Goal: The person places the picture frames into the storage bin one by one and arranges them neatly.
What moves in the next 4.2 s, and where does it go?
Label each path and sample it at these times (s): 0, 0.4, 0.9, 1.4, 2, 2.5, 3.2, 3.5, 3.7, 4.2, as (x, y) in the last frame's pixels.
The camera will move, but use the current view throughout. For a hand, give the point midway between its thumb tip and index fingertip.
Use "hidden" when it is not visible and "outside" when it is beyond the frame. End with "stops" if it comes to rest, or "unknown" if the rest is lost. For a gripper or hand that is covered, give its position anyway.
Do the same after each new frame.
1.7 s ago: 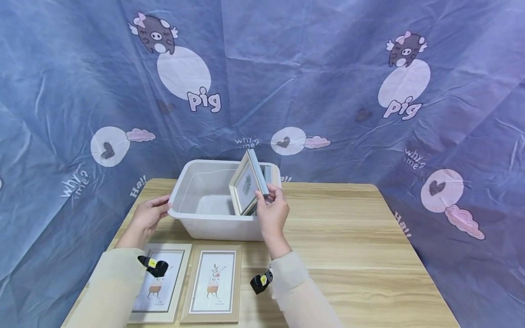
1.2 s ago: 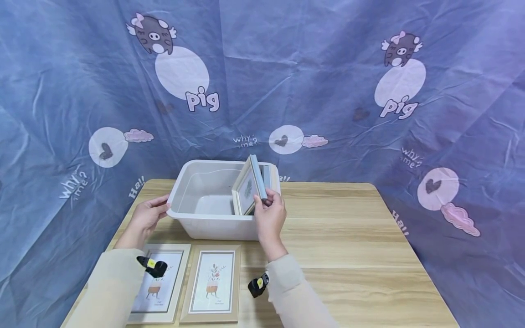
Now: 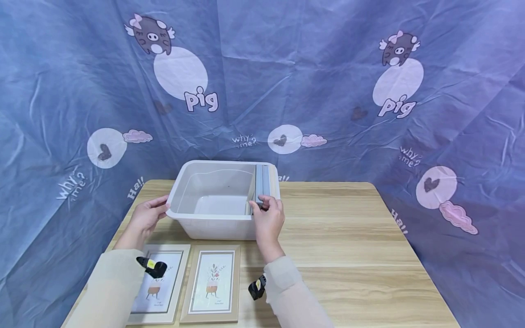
right hand: (259, 201) (259, 200) (259, 200) (260, 202) (261, 202) (276, 194) (291, 193) (287, 197) stops

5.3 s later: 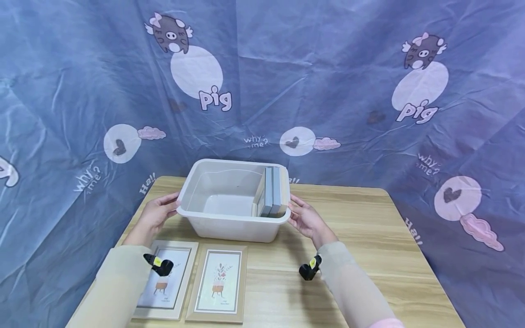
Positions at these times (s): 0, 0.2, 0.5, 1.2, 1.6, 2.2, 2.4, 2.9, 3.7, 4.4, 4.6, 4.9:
cream picture frame: (166, 280) (166, 280) (166, 280) (166, 280) (166, 280) (164, 277) (164, 278) (160, 272) (149, 255) (144, 237) (142, 232) (137, 223)
left hand: (180, 199) (173, 198) (161, 204) (175, 242) (187, 249) (187, 251) (187, 252) (182, 245) (166, 232) (156, 224) (156, 217) (154, 209)

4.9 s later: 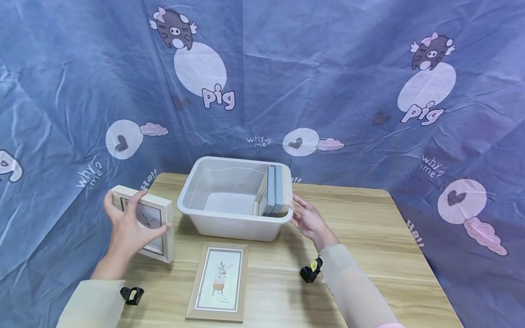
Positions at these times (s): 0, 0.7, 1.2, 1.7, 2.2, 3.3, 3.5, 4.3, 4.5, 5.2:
cream picture frame: (142, 224) (133, 194) (139, 165) (161, 147) (198, 148) (241, 180) (244, 182) (253, 186) (256, 186) (261, 189)
left hand: (158, 208) (150, 187) (155, 169) (179, 156) (210, 160) (249, 189) (252, 192) (261, 196) (263, 197) (265, 200)

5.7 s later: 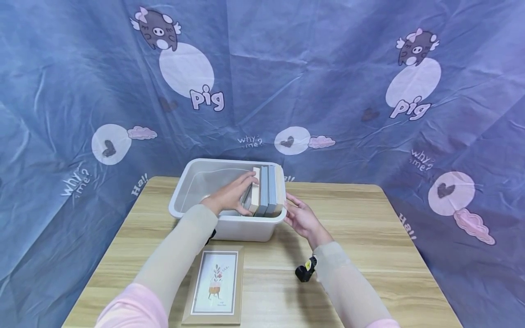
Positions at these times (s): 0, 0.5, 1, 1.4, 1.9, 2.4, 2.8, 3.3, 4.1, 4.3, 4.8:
light brown wooden picture frame: (214, 283) (214, 283) (214, 283) (214, 283) (214, 283) (214, 283) (214, 283) (211, 277) (209, 277) (208, 276) (201, 267)
left hand: (259, 201) (254, 190) (239, 189) (231, 212) (229, 238) (233, 247) (235, 249) (236, 252) (232, 249) (230, 247) (222, 241)

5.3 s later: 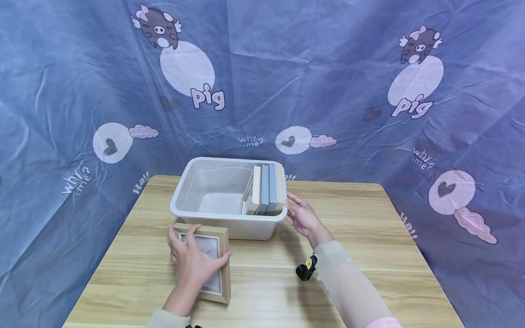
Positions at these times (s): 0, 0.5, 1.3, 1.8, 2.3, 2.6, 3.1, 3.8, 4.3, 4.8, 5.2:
light brown wooden picture frame: (202, 262) (196, 252) (156, 226) (131, 199) (141, 173) (165, 165) (201, 164) (222, 171) (230, 178) (239, 183) (240, 186)
left hand: (217, 241) (207, 238) (164, 215) (143, 195) (156, 168) (180, 161) (217, 161) (237, 171) (239, 182) (246, 194) (247, 198)

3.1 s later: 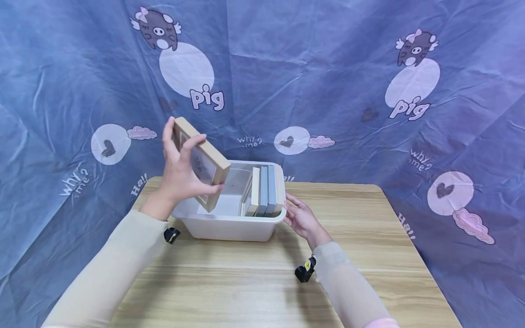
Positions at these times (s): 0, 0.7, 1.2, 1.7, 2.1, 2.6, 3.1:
light brown wooden picture frame: (201, 164) (221, 172) (229, 180) (238, 185) (239, 187) (243, 190) hidden
left hand: (216, 161) (236, 172) (238, 183) (245, 195) (246, 199) (249, 202) unknown

